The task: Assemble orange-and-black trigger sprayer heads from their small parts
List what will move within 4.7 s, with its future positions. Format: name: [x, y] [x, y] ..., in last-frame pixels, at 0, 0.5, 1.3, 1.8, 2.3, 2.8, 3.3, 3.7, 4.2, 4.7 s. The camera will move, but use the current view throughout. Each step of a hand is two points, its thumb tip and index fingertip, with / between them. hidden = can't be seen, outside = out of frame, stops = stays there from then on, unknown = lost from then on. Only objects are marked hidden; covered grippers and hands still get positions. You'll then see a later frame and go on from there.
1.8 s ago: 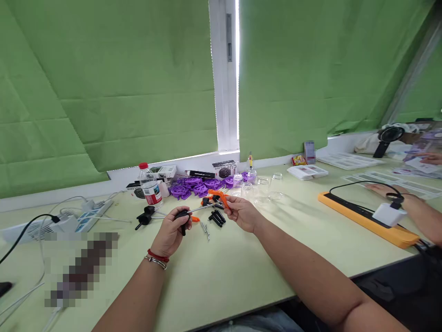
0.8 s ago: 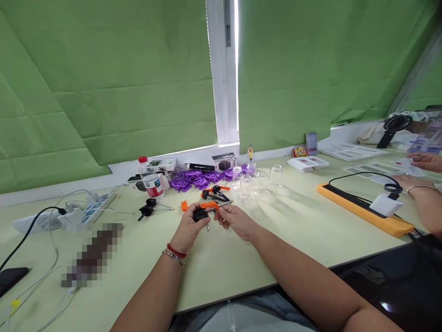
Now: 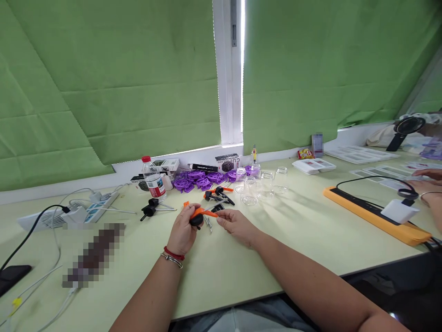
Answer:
black sprayer body with metal tube: [197, 219] [186, 216] [203, 224] [215, 232] [211, 230] [192, 215] [189, 217] [192, 220] [191, 219] [187, 217]
orange trigger lever: [205, 212] [193, 211] [210, 219] [214, 225] [209, 224] [200, 207] [195, 210] [198, 213] [195, 211] [194, 212]
small metal piston pin: hidden [206, 225] [221, 203] [212, 217] [205, 221] [197, 225] [194, 225] [197, 228] [198, 225] [196, 221]
left hand: [195, 206]/[199, 206] [184, 205]/[187, 206] [196, 207]/[208, 212] [208, 212]/[219, 224] [206, 212]/[214, 222] [189, 206]/[195, 204] [187, 209]/[189, 207] [191, 214]/[194, 209] [190, 214]/[190, 208] [185, 210]/[188, 207]
right hand: [216, 218]/[213, 216] [206, 230]/[211, 227] [222, 198]/[221, 199] [211, 208]/[212, 209] [210, 216]/[206, 219] [218, 205]/[210, 201] [214, 217]/[212, 219] [217, 217]/[216, 214] [220, 216]/[221, 215] [219, 211]/[221, 212]

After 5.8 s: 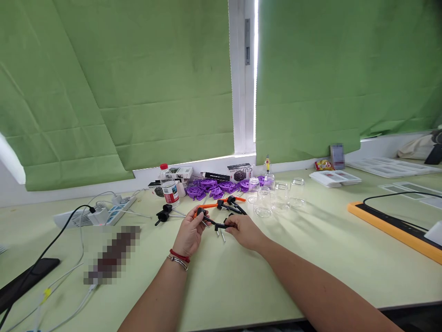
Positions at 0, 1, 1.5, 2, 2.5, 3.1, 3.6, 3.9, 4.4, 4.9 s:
black sprayer body with metal tube: [202, 214] [203, 215] [203, 212] [201, 210] [199, 218] [200, 227] [200, 237] [202, 239] [203, 238] [205, 236]
orange trigger lever: [207, 207] [210, 207] [211, 207] [204, 213] [202, 233] [206, 247] [203, 251] stops
left hand: [204, 213]/[202, 206] [211, 220]/[204, 204] [210, 216]/[201, 203] [206, 214]/[202, 202] [211, 218]/[205, 213] [213, 225]/[212, 223] [210, 230]/[209, 227] [211, 231]/[209, 231] [212, 228]/[211, 230] [214, 228]/[212, 230]
right hand: [228, 229]/[226, 230] [226, 231]/[225, 233] [225, 231]/[223, 235] [218, 233]/[218, 237] [222, 225]/[222, 231] [225, 222]/[229, 231] [223, 233]/[222, 236] [223, 234]/[224, 239] [223, 233]/[225, 241] [221, 232]/[229, 241]

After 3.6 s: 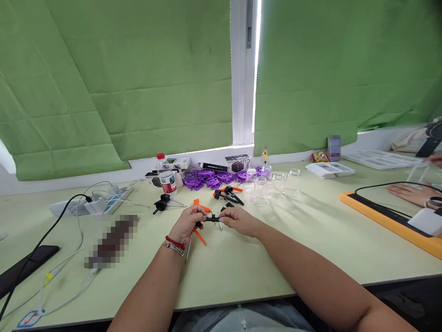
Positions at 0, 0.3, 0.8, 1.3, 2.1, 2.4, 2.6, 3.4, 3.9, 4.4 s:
black sprayer body with metal tube: [198, 224] [199, 226] [200, 225] [202, 224] [201, 224] [202, 225] [202, 224] [204, 217] [199, 219] [200, 214]
left hand: [207, 218]/[206, 215] [208, 218]/[207, 219] [209, 216]/[208, 218] [211, 216]/[209, 217] [211, 214]/[208, 217] [212, 215]/[209, 217] [212, 215]/[209, 218] [212, 219]/[211, 218] [202, 204]/[197, 213] [203, 202]/[203, 211]

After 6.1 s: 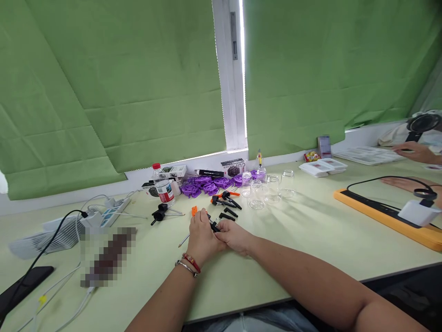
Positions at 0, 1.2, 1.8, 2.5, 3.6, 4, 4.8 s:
black sprayer body with metal tube: [208, 219] [204, 223] [204, 226] [202, 223] [205, 235] stops
left hand: [220, 239]/[208, 210] [219, 237]/[206, 218] [218, 241]/[207, 222] [216, 233]/[209, 214] [209, 223]/[211, 229] stops
right hand: [214, 238]/[219, 234] [221, 220]/[222, 221] [221, 220]/[220, 221] [222, 220]/[222, 223] [209, 227]/[210, 227] stops

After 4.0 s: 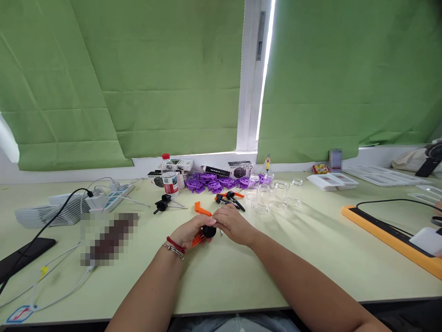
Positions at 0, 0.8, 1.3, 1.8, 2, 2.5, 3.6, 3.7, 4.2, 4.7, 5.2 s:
black sprayer body with metal tube: [209, 231] [209, 231] [209, 231] [208, 231] [208, 230] [208, 230] [209, 229] [209, 230] [211, 213] [213, 197] [222, 192]
orange trigger lever: [198, 240] [198, 240] [197, 240] [197, 239] [197, 239] [197, 239] [198, 240] [198, 239] [206, 214] [213, 193] [228, 187]
black plastic nozzle tube: hidden hidden hidden hidden hidden hidden hidden hidden [216, 227] [220, 208] [230, 201]
left hand: [215, 221]/[215, 227] [216, 221]/[214, 228] [215, 221]/[213, 227] [214, 220]/[215, 226] [214, 220]/[215, 226] [214, 220]/[215, 226] [214, 220]/[217, 226] [214, 221]/[216, 224] [223, 240]/[217, 209] [221, 223]/[204, 191] [202, 206]/[191, 198]
right hand: [214, 222]/[213, 225] [213, 225]/[213, 226] [212, 228]/[215, 226] [215, 225]/[213, 226] [216, 223]/[211, 226] [213, 228]/[212, 225] [214, 237]/[221, 233] [214, 234]/[223, 235] [214, 222]/[217, 240] [220, 216]/[222, 224] [236, 198]/[237, 201]

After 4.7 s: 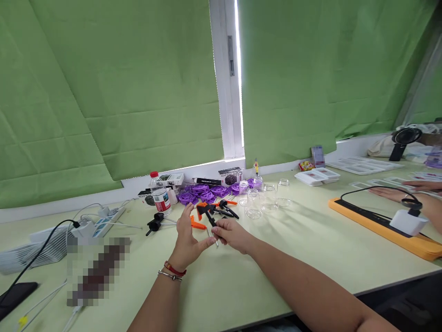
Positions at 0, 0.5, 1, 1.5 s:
black sprayer body with metal tube: [204, 210] [215, 203] [214, 204] [212, 209]
orange trigger lever: [203, 206] [220, 197] [223, 201] [229, 203]
black plastic nozzle tube: [211, 220] [224, 211] [224, 212] hidden
left hand: [213, 236]/[194, 205] [195, 221]/[183, 214] [194, 223]/[183, 217] [185, 223]/[177, 221]
right hand: [213, 229]/[216, 237] [229, 207]/[231, 210] [230, 210]/[232, 211] [219, 213]/[220, 214]

